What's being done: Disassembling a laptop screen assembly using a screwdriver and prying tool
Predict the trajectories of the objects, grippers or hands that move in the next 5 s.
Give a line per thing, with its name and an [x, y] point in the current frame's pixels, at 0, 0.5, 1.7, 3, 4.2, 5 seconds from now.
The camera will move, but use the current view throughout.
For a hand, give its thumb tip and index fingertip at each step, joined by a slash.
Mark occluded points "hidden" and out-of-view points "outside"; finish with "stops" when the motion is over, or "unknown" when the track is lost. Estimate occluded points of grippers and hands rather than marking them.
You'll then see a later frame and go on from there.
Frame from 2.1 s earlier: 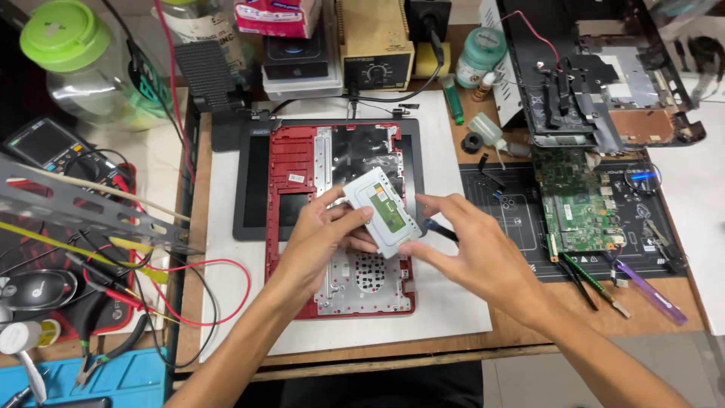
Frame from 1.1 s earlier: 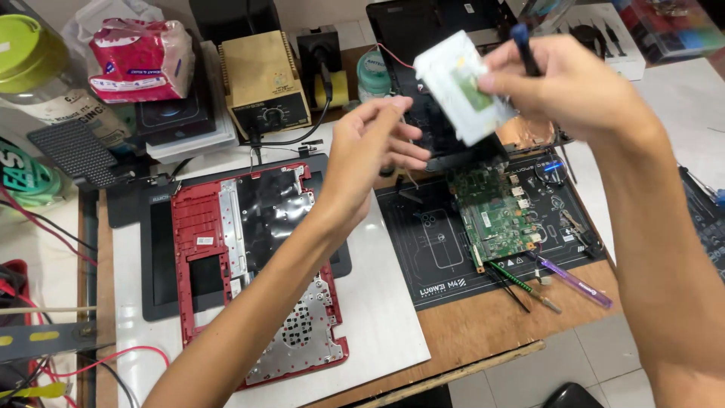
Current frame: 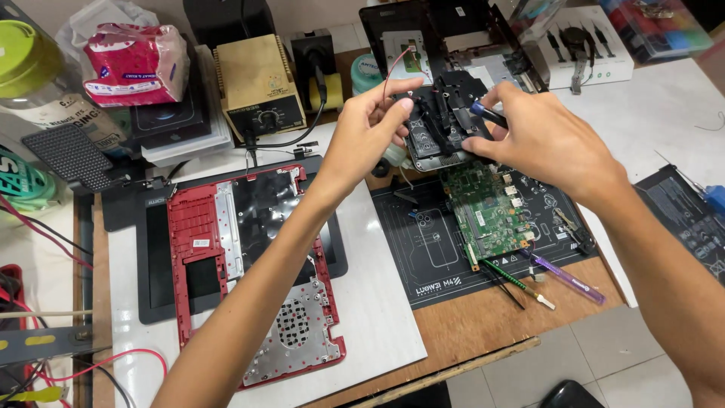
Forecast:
screwdriver with blue and black handle: [501, 122] [532, 105] [520, 126] [394, 197] [343, 268] [532, 122]
black laptop speaker set with red wire: [449, 117] [476, 114] [354, 139] [341, 142] [348, 169] [348, 169]
red laptop palmrest with metal keyboard plate: [254, 275] [254, 275] [254, 275] [254, 275] [253, 322] [401, 144]
left hand: [407, 103]/[423, 81] [415, 103]/[464, 100] [337, 148]/[372, 149] [272, 158]/[280, 142] [164, 365]/[188, 335] [316, 172]/[326, 137]
right hand: [465, 148]/[486, 112] [501, 122]/[520, 130] [484, 131]/[489, 134] [350, 186]/[361, 173] [308, 285]/[307, 258] [479, 130]/[478, 111]

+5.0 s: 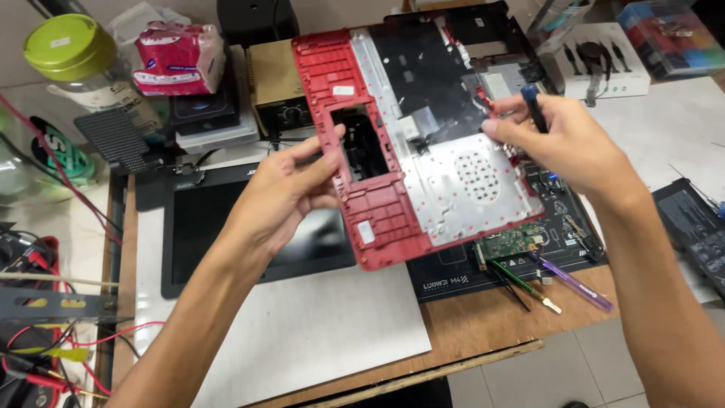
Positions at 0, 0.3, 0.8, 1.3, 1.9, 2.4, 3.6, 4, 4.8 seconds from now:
screwdriver with blue and black handle: [542, 122] [599, 97] [571, 66] [575, 66] [575, 88] [366, 227] [368, 223] [340, 194] [380, 225]
red laptop palmrest with metal keyboard plate: [416, 138] [480, 85] [480, 84] [477, 86] [475, 80] stops
Acer laptop screen assembly: [258, 224] [258, 224] [258, 224] [258, 224] [258, 224] [257, 223] [272, 301] [271, 312] [311, 272]
left hand: [337, 156]/[347, 128] [417, 89]/[398, 67] [418, 87]/[397, 68] [416, 89]/[395, 69] [380, 100]/[382, 116] [164, 194]/[171, 199] [170, 286]/[179, 283] [167, 327]/[169, 326] [275, 397]/[251, 348]
right hand: [490, 127]/[490, 112] [543, 71]/[545, 77] [545, 69]/[547, 88] [541, 75]/[547, 79] [529, 88]/[550, 74] [351, 239]/[341, 208] [341, 233]/[336, 211] [321, 199]/[311, 176] [339, 235]/[348, 227]

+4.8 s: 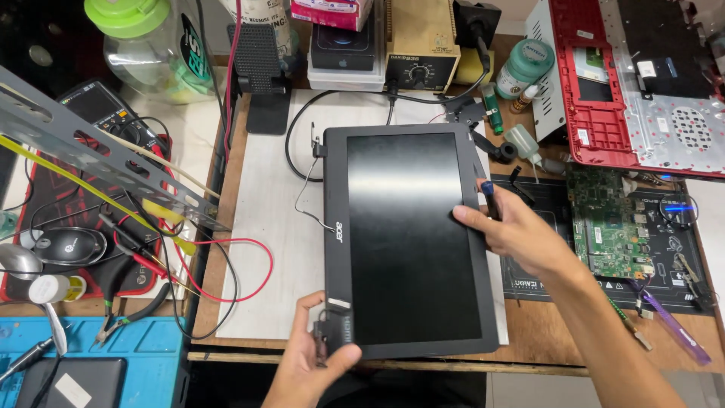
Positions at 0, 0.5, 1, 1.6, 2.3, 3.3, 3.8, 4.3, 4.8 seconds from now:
screwdriver with blue and black handle: [495, 211] [453, 174] [514, 149] [500, 248] [526, 283] stops
Acer laptop screen assembly: [408, 238] [402, 251] [360, 218] [371, 209] stops
left hand: [358, 345]/[333, 294] [366, 295]/[367, 298] [354, 269]/[321, 274] [388, 282]/[385, 281] [352, 162]/[358, 154] [354, 159]/[357, 157] [356, 161]/[357, 159] [356, 157]/[358, 156] [356, 152]/[359, 156]
right hand: [455, 209]/[464, 204] [415, 192]/[424, 186] [498, 152]/[493, 182] [477, 233]/[483, 207] [424, 180]/[423, 167] [372, 159]/[386, 155] stops

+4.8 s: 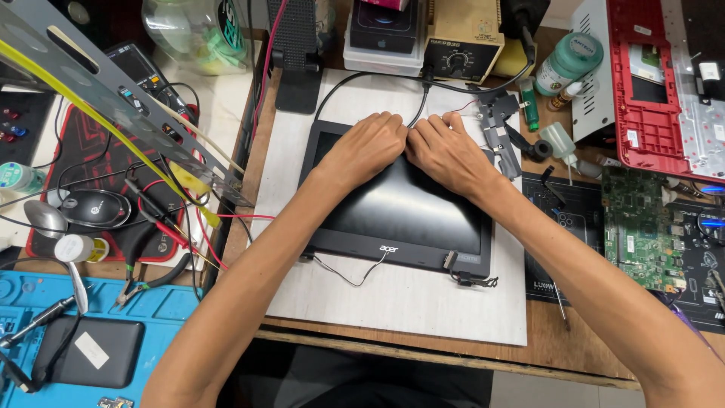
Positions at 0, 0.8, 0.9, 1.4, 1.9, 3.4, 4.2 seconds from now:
Acer laptop screen assembly: [397, 195] [395, 198] [393, 199] [393, 199] [401, 194] [395, 173] [395, 173]
left hand: [388, 138]/[391, 143] [394, 139]/[389, 142] [392, 139]/[388, 143] [393, 139]/[389, 141] [384, 145]/[390, 130] outside outside
right hand: [405, 146]/[419, 143] [406, 148]/[413, 132] [414, 148]/[421, 133] [413, 145]/[418, 134] [412, 148]/[417, 135] outside outside

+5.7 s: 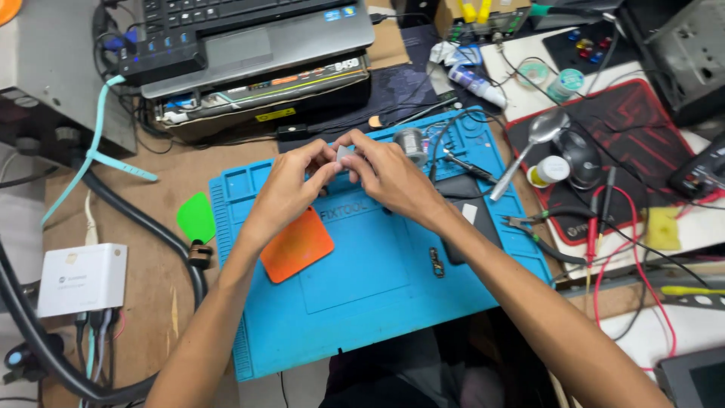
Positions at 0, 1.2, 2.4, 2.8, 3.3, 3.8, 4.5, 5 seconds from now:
Acer laptop screen assembly: [696, 383] [696, 383] outside outside outside outside outside [703, 377]
small gray prying pick: [344, 153] hidden outside outside outside outside outside outside
left hand: [338, 168]/[340, 169] outside outside outside outside outside outside outside
right hand: [347, 155]/[337, 152] outside outside outside outside outside outside outside

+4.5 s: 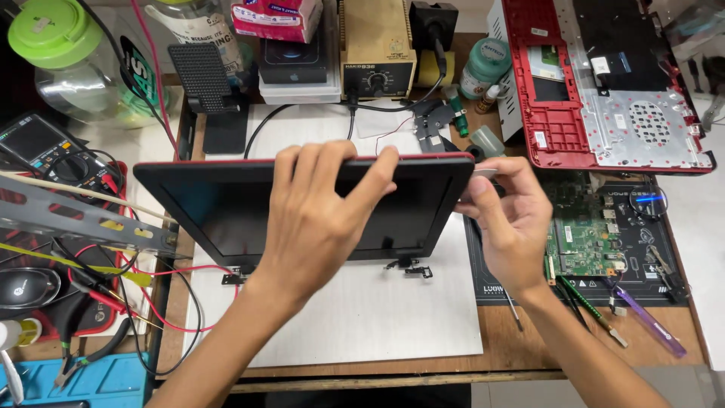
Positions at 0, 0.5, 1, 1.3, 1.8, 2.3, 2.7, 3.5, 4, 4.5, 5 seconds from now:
Acer laptop screen assembly: [312, 212] [310, 203] [319, 212] [328, 221] [303, 256] [306, 257] [313, 242] [325, 236] [322, 226] [321, 215] [320, 222]
small gray prying pick: [484, 172] [433, 206] [442, 170] [472, 196] [351, 220] [342, 223] [353, 196] [337, 232] [291, 199] [220, 216] [230, 191]
left hand: [390, 174]/[392, 150] [373, 142]/[358, 129] [388, 146]/[373, 146] [332, 185]/[321, 165] [257, 238]/[248, 223] [277, 251]/[240, 233] [297, 230]/[241, 217] [303, 240]/[247, 244] [280, 235]/[236, 217] [217, 216]/[185, 215] [218, 216]/[191, 215]
right hand: [478, 182]/[480, 175] [431, 204]/[429, 199] [448, 172]/[446, 166] [475, 194]/[481, 196] [350, 224]/[350, 217] [342, 232]/[336, 225] [354, 201]/[353, 199] [351, 235]/[344, 223] [287, 205]/[294, 213] [230, 218]/[235, 211] [229, 201]/[238, 207]

